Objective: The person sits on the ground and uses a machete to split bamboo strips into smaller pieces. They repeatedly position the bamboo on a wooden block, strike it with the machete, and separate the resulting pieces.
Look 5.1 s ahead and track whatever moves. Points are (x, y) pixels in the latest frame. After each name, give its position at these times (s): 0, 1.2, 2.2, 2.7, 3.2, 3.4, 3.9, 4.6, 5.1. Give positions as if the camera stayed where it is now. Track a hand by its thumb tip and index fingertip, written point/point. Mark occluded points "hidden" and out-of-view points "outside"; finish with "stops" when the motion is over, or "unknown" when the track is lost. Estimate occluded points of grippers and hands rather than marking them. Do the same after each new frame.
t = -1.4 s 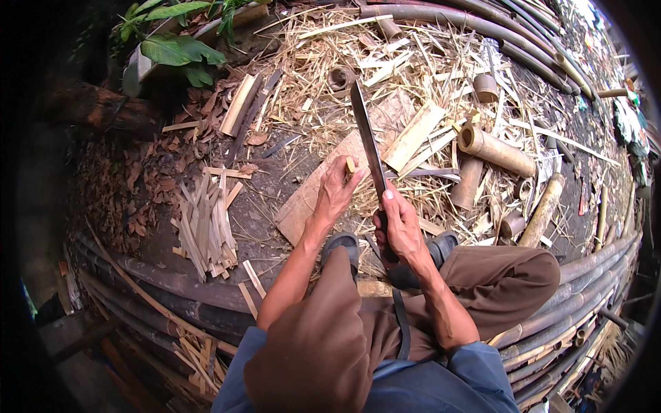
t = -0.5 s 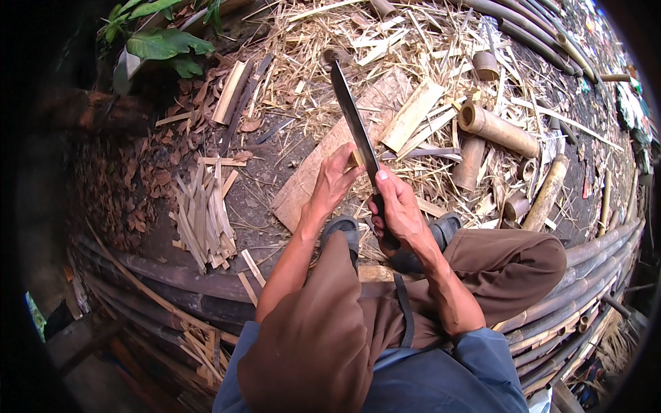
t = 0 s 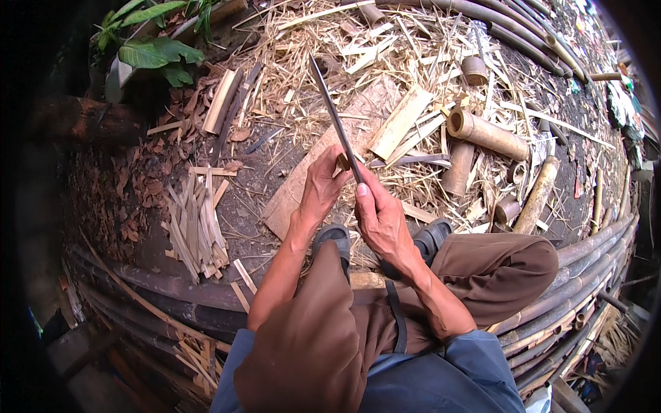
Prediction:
machete: (341, 134) (333, 187) (345, 148) (341, 146) (341, 144) (340, 144) (342, 138) (336, 136) (340, 172)
bamboo strip: (343, 162) (310, 171) (340, 167) (341, 167) (341, 164) (341, 164) (346, 163) (343, 155) (331, 144)
left hand: (355, 169)/(349, 156) (288, 164)/(296, 175) (351, 174)/(344, 161) (346, 176)/(344, 162) (345, 173)/(342, 159) (344, 172)/(344, 159) (349, 166)/(349, 153) (299, 203)/(285, 182) (349, 146)/(333, 124)
right hand: (356, 190)/(352, 166) (347, 208)/(349, 216) (363, 183)/(347, 177) (363, 184)/(348, 177) (359, 183)/(348, 166) (355, 187)/(348, 166) (360, 186)/(357, 161) (357, 181)/(362, 166) (342, 192)/(347, 175)

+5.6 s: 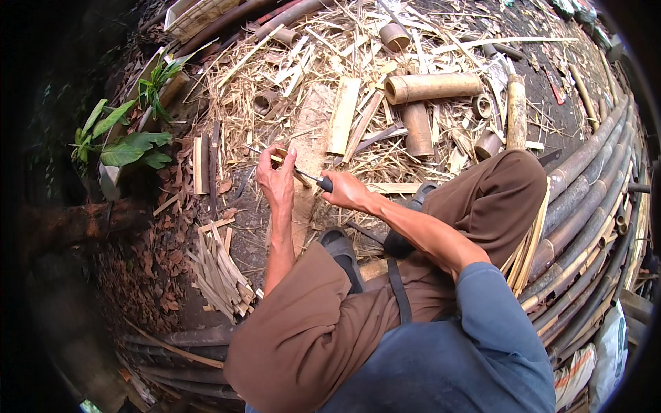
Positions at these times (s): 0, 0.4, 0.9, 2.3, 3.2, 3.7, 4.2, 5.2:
machete: (304, 173) (310, 186) (312, 191) (329, 191) (316, 195) (321, 195) (324, 196) (302, 184)
bamboo strip: (283, 161) (284, 162) (230, 173) (274, 187) (277, 203) (274, 206) (210, 263) (210, 263)
bamboo strip: hidden hidden (246, 221) (246, 221) (246, 221) (246, 221) (246, 221) (261, 198)
left hand: (292, 152)/(283, 150) (293, 151)/(285, 149) (200, 178)/(205, 183) (281, 186)/(280, 182) (258, 212)/(269, 210) (255, 218)/(264, 215) (239, 251)/(233, 256) (247, 189)/(251, 179)
right hand: (326, 194)/(323, 181) (341, 198)/(338, 186) (344, 217)/(348, 201) (348, 213)/(354, 215) (335, 214)/(341, 216) (341, 215)/(348, 215) (345, 213)/(353, 214) (331, 218)/(341, 213)

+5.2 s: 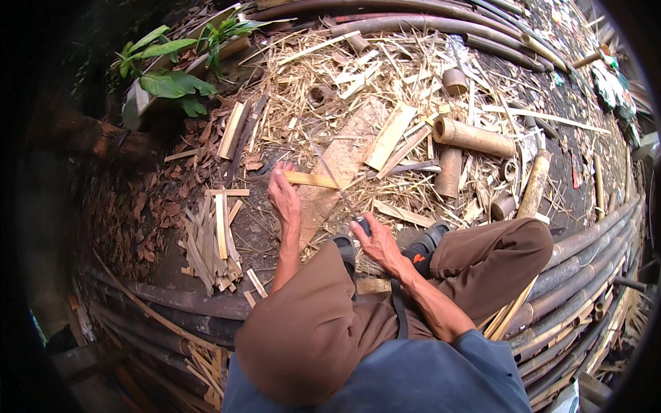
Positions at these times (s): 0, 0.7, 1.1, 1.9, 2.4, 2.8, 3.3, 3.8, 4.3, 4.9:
machete: (336, 184) (351, 179) (355, 155) (347, 163) (349, 160) (350, 159) (334, 153) (328, 144) (327, 153) (350, 164)
bamboo strip: (310, 180) (332, 174) (324, 173) (348, 182) (351, 181) (352, 179) (343, 179) (331, 169) (339, 176) (351, 148)
left hand: (282, 169)/(287, 161) (324, 164)/(323, 163) (335, 174)/(329, 168) (351, 188)/(350, 177) (354, 187)/(353, 176) (355, 186)/(355, 175) (348, 182)/(346, 180) (337, 197)/(307, 168) (307, 205)/(295, 190) (357, 153)/(348, 139)
right hand: (353, 224)/(361, 223) (361, 216)/(367, 220) (368, 211)/(368, 177) (367, 194)/(362, 214) (367, 193)/(368, 214) (368, 195)/(359, 185) (356, 198)/(353, 181) (352, 192)/(349, 170) (351, 191)/(354, 175) (358, 186)/(360, 178)

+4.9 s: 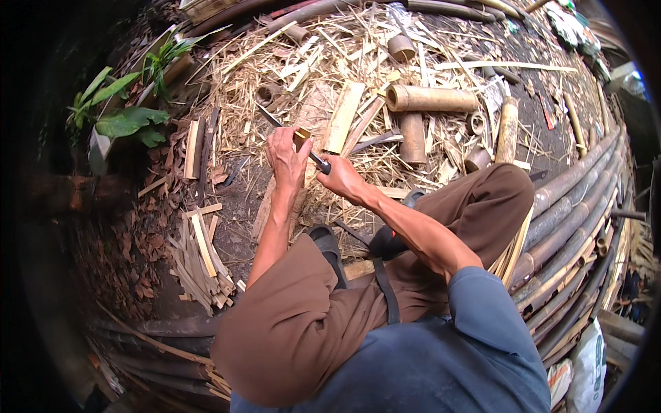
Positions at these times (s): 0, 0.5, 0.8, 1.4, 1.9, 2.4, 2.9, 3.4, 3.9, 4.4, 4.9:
machete: (308, 154) (304, 169) (298, 176) (312, 195) (279, 198) (304, 190) (312, 190) (320, 184) (289, 208) (323, 186) (327, 183)
bamboo strip: (301, 138) (294, 144) (288, 155) (232, 163) (278, 180) (282, 185) (281, 184) (277, 179) (281, 186) (225, 203) (202, 245)
left hand: (310, 142)/(298, 131) (303, 140)/(291, 135) (297, 143)/(288, 142) (209, 158)/(211, 162) (245, 189)/(250, 189) (253, 190)/(263, 192) (259, 189)/(267, 191) (251, 181)/(260, 179) (255, 196)/(258, 191) (215, 226)/(214, 222) (227, 229)/(222, 231)
right hand: (321, 174)/(322, 166) (315, 183)/(319, 178) (315, 195)/(318, 186) (335, 225)/(337, 202) (305, 225)/(312, 220) (322, 212)/(329, 219) (326, 210)/(331, 213) (337, 207)/(341, 215) (318, 218)/(326, 219) (340, 201)/(348, 208) (344, 201)/(351, 210)

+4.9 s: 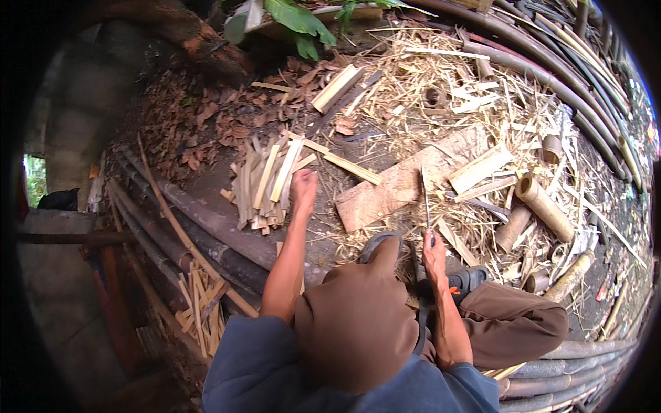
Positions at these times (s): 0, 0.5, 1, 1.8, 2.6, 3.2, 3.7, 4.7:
machete: (427, 206) (426, 207) (439, 189) (448, 178) (450, 179) (446, 164) (445, 158) (435, 184)
bamboo strip: (351, 168) (351, 168) (399, 163) (435, 191) (440, 193) (439, 188) (436, 186) (435, 207)
left hand: (314, 174)/(308, 171) (357, 154)/(352, 152) (404, 161)/(402, 154) (433, 196)/(434, 189) (444, 196)/(442, 190) (443, 190)/(437, 189) (435, 191)/(433, 177) (447, 225)/(433, 209)
right hand: (429, 231)/(426, 242) (428, 232)/(429, 239) (433, 228)/(439, 216) (451, 210)/(434, 219) (452, 212)/(435, 219) (444, 210)/(447, 192) (441, 210)/(445, 193) (429, 235)/(432, 226)

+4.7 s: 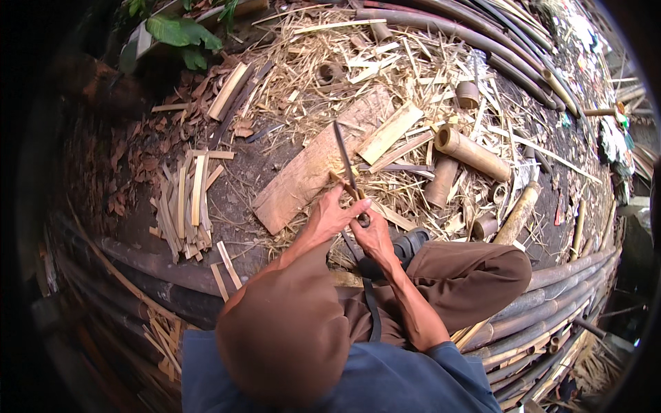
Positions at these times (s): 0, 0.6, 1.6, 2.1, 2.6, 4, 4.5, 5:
machete: (346, 163) (344, 168) (341, 166) (337, 167) (334, 165) (341, 158) (335, 156) (350, 190)
bamboo strip: (348, 188) (343, 185) (343, 189) (344, 190) (343, 189) (367, 172) (362, 172) (336, 152)
bamboo strip: hidden hidden hidden (374, 199) (373, 194) (328, 163) stops
left hand: (367, 202)/(350, 189) (353, 220)/(349, 209) (356, 228)/(351, 222) (353, 231)/(349, 225) (360, 222)/(353, 208) (398, 164)/(387, 165) (394, 168)/(383, 165) (327, 140)/(319, 133)
right hand: (352, 216)/(354, 206) (350, 222)/(356, 219) (352, 216)/(356, 212) (350, 213)/(354, 205) (350, 207)/(353, 205) (368, 195)/(368, 185) (363, 198)/(365, 192) (354, 202)/(362, 200)

